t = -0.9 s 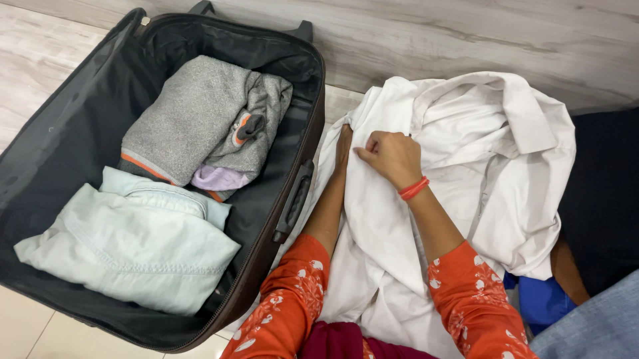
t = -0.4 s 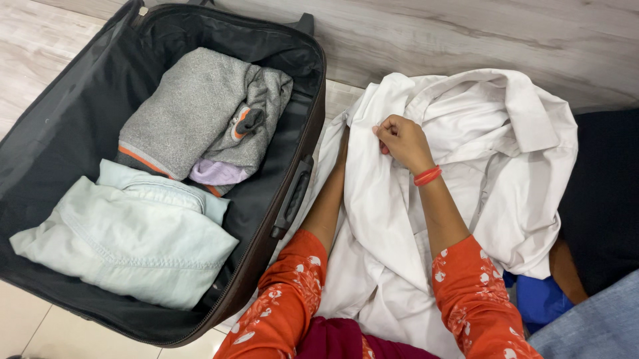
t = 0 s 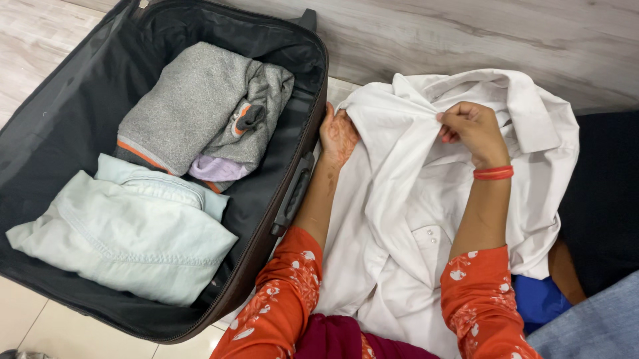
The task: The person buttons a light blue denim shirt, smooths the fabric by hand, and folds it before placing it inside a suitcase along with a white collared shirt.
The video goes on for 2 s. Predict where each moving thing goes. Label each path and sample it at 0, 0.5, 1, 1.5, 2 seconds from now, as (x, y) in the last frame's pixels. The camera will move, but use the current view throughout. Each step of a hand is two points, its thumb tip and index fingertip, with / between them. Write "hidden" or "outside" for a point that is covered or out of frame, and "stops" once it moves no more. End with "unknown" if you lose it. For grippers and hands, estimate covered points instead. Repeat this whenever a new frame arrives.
left hand: (327, 103)/(359, 98) (371, 128)/(363, 102) (334, 101)/(363, 96) (361, 132)/(357, 99) (389, 128)/(345, 101)
right hand: (438, 114)/(440, 121) (386, 159)/(402, 159) (411, 128)/(409, 134) (405, 97)/(413, 111) (432, 61)/(427, 43)

